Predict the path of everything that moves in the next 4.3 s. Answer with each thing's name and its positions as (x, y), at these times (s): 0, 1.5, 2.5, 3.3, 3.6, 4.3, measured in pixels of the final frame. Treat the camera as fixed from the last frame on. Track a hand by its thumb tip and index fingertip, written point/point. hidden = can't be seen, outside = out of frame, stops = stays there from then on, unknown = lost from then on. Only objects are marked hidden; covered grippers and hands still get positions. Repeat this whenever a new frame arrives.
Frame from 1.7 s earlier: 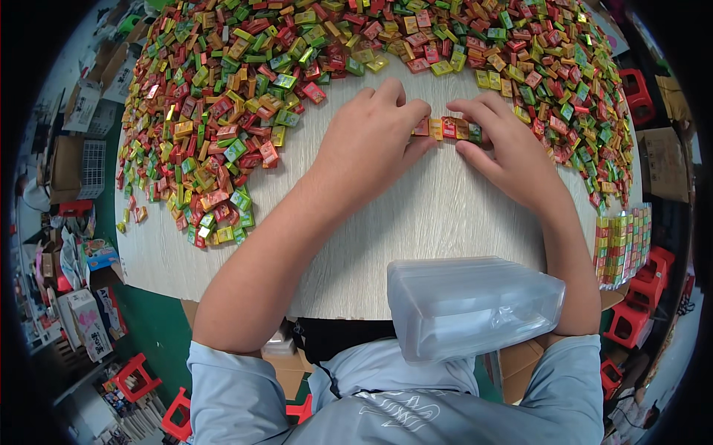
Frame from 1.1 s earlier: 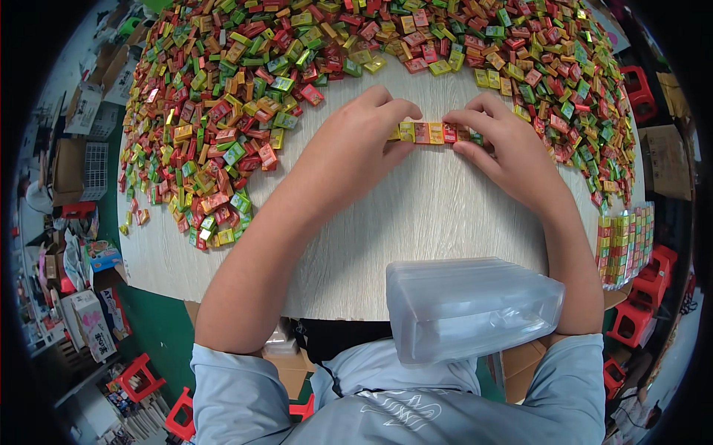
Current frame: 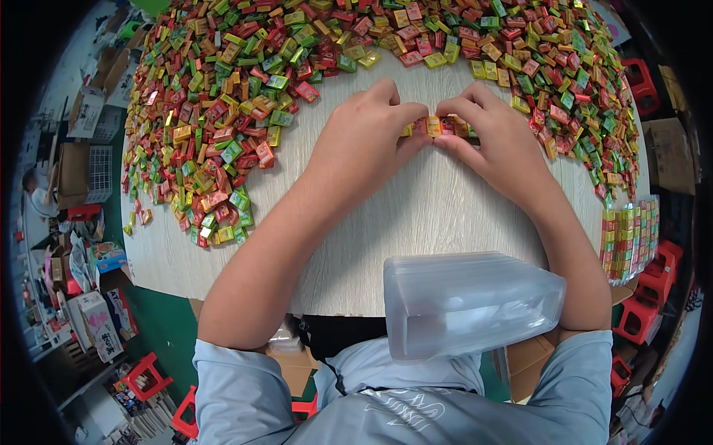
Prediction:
row of colorful wrapped candies: (436, 127) (491, 298) (478, 298) (478, 296) (475, 297) (474, 305)
clear plastic tray: (481, 311) (482, 278) (472, 280) (476, 283) (472, 284) (466, 301)
left hand: (420, 139)/(420, 117) (445, 322)/(466, 287) (416, 319)/(419, 275) (423, 312)/(418, 283) (435, 332)/(414, 284) (427, 340)/(391, 277)
right hand: (439, 139)/(445, 112) (510, 310)/(535, 272) (494, 325)/(516, 275) (490, 320)/(519, 279) (488, 320)/(520, 282) (487, 348)/(526, 302)

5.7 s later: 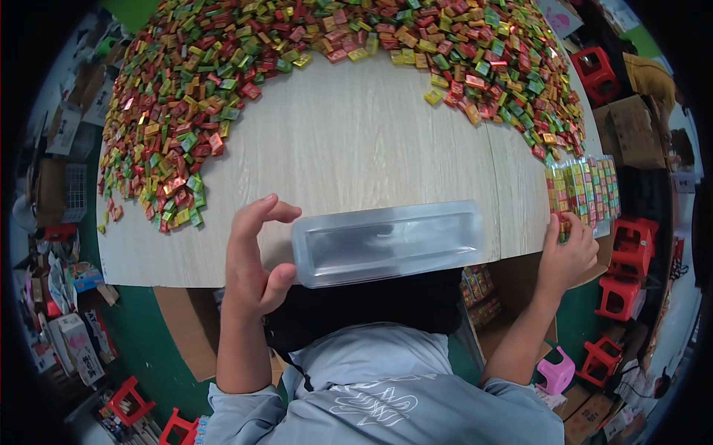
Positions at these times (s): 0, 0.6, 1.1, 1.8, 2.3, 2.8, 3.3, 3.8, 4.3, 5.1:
left hand: (292, 267)/(264, 190) (325, 89)/(316, 68) (346, 88)/(337, 59) (345, 102)/(343, 72) (346, 100)/(338, 73) (348, 75)/(332, 48) (313, 84)/(306, 78) (324, 84)/(312, 76) (339, 103)/(332, 70) (289, 76)/(291, 66)
right hand: (556, 217)/(569, 214) (392, 88)/(386, 69) (369, 85)/(365, 71) (367, 98)/(349, 82) (370, 88)/(355, 72) (368, 64)/(362, 39) (393, 56)/(381, 43) (396, 71)/(388, 67) (383, 81)/(375, 76) (407, 73)/(386, 52)

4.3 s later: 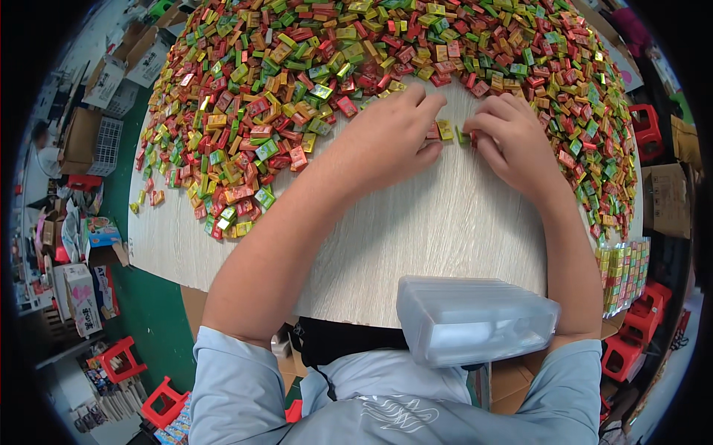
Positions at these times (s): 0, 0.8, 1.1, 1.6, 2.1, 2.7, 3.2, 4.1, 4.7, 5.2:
row of colorful wrapped candies: hidden (449, 132) (449, 132) (450, 133) (446, 128) (445, 126) (441, 129) (444, 132) (446, 132) (504, 192)
left hand: (436, 144)/(435, 105) (386, 97)/(390, 87) (404, 115)/(394, 100) (400, 124)/(403, 101) (416, 139)/(430, 104) (425, 147)/(420, 113) (417, 145)/(418, 112) (413, 142)/(414, 119) (435, 144)/(436, 122) (470, 209)/(492, 178)
right hand: (482, 132)/(475, 123) (503, 127)/(489, 100) (502, 127)/(491, 107) (500, 129)/(487, 110) (496, 158)/(467, 122) (466, 148)/(464, 119) (465, 148)/(462, 123) (462, 145)/(454, 120) (456, 143)/(456, 118) (509, 215)/(525, 171)

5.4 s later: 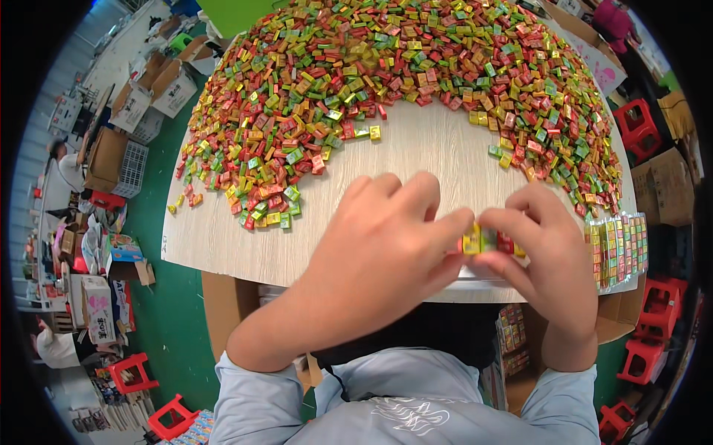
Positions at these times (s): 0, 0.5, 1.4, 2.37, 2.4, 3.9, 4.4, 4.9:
row of colorful wrapped candies: (472, 238) (471, 263) (463, 253) (461, 253) (461, 254) (470, 303) (492, 335) (490, 341)
clear plastic tray: (468, 286) (468, 286) (464, 255) (469, 256) (469, 257) (472, 307) (494, 339) (491, 344)
left hand: (442, 252)/(462, 223) (452, 280)/(451, 249) (426, 284)/(437, 253) (427, 270)/(441, 241) (428, 269)/(441, 238) (433, 322)/(412, 306) (454, 355)/(456, 341) (451, 362)/(451, 350)
right hand: (478, 262)/(489, 219) (483, 285)/(492, 248) (475, 283)/(491, 251) (482, 276)/(493, 266) (482, 276)/(493, 266) (495, 354)/(522, 326) (512, 368)/(526, 357) (505, 376)/(539, 352)

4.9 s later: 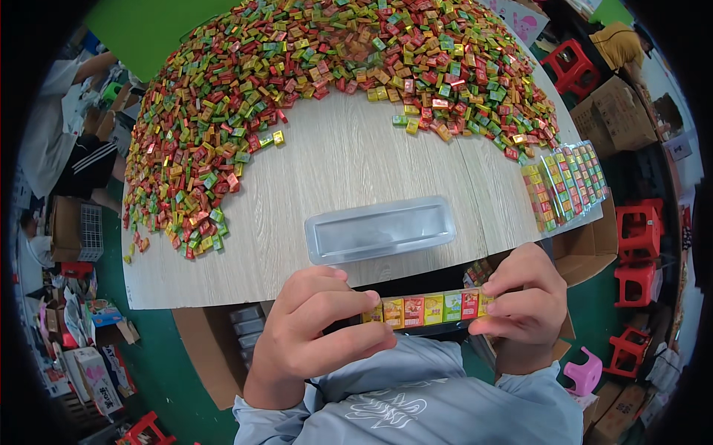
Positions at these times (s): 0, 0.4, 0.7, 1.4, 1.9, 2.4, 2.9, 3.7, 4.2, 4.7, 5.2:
row of colorful wrapped candies: (431, 309) (450, 310) (556, 215) (542, 198) (539, 194) stops
clear plastic tray: (431, 313) (450, 312) (556, 215) (542, 198) (539, 194) stops
left hand: (392, 340)/(381, 327) (413, 349)/(392, 316) (374, 329)/(356, 295) (316, 287)/(298, 258) (319, 284)/(306, 260) (306, 213)/(293, 179) (341, 158)/(334, 137) (322, 145)/(316, 136) (340, 164)/(336, 143) (342, 166)/(341, 147) (328, 154)/(317, 142)
right hand: (458, 342)/(488, 309) (478, 341)/(510, 313) (573, 251)/(586, 261) (543, 220)/(556, 217) (543, 215)/(555, 215) (561, 171)/(565, 163) (320, 72)/(313, 35) (360, 160)/(341, 121) (390, 147)/(374, 125) (386, 150)/(378, 141) (395, 151)/(385, 139)

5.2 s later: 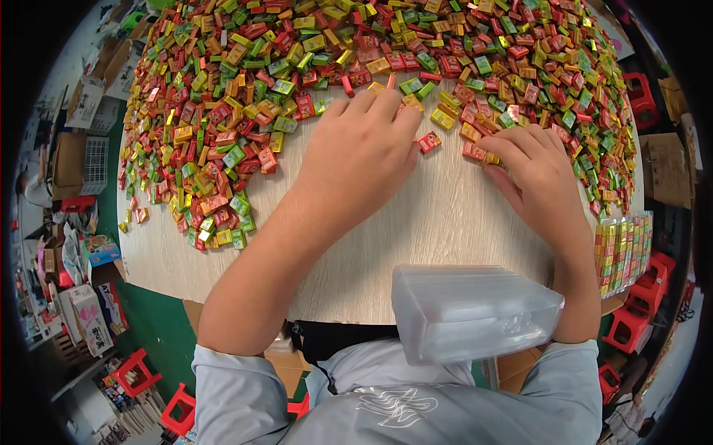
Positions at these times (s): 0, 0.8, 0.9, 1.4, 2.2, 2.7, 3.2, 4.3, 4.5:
red wrapped candy: (428, 142) hidden hidden hidden (426, 204) stops
pink wrapped candy: (475, 150) (463, 145) (459, 146) (450, 145) (441, 198) stops
yellow wrapped candy: (491, 158) (479, 154) (478, 153) (467, 150) (455, 195) stops
orange wrapped candy: hidden hidden hidden hidden (466, 138) (471, 191) stops
green wrapped candy: hidden hidden hidden hidden hidden hidden (499, 170) (491, 176) (485, 177)
pink wrapped candy: hidden hidden hidden hidden (408, 152) (401, 156) (394, 182) (397, 199) (404, 200)
left hand: (410, 145)/(401, 126) (424, 165)/(414, 152) (424, 167)/(414, 153) (433, 157)/(423, 139) (409, 151)/(394, 146) (409, 157)/(396, 139) (399, 189)/(398, 171) (390, 201)/(380, 187) (396, 210)/(389, 189)
right hand: (493, 168)/(488, 150) (483, 154)/(492, 139) (478, 164)/(479, 139) (465, 161)/(458, 136) (480, 155)/(478, 138) (492, 187)/(494, 179) (514, 174)/(509, 164) (513, 188)/(509, 172) (508, 194)/(503, 176)

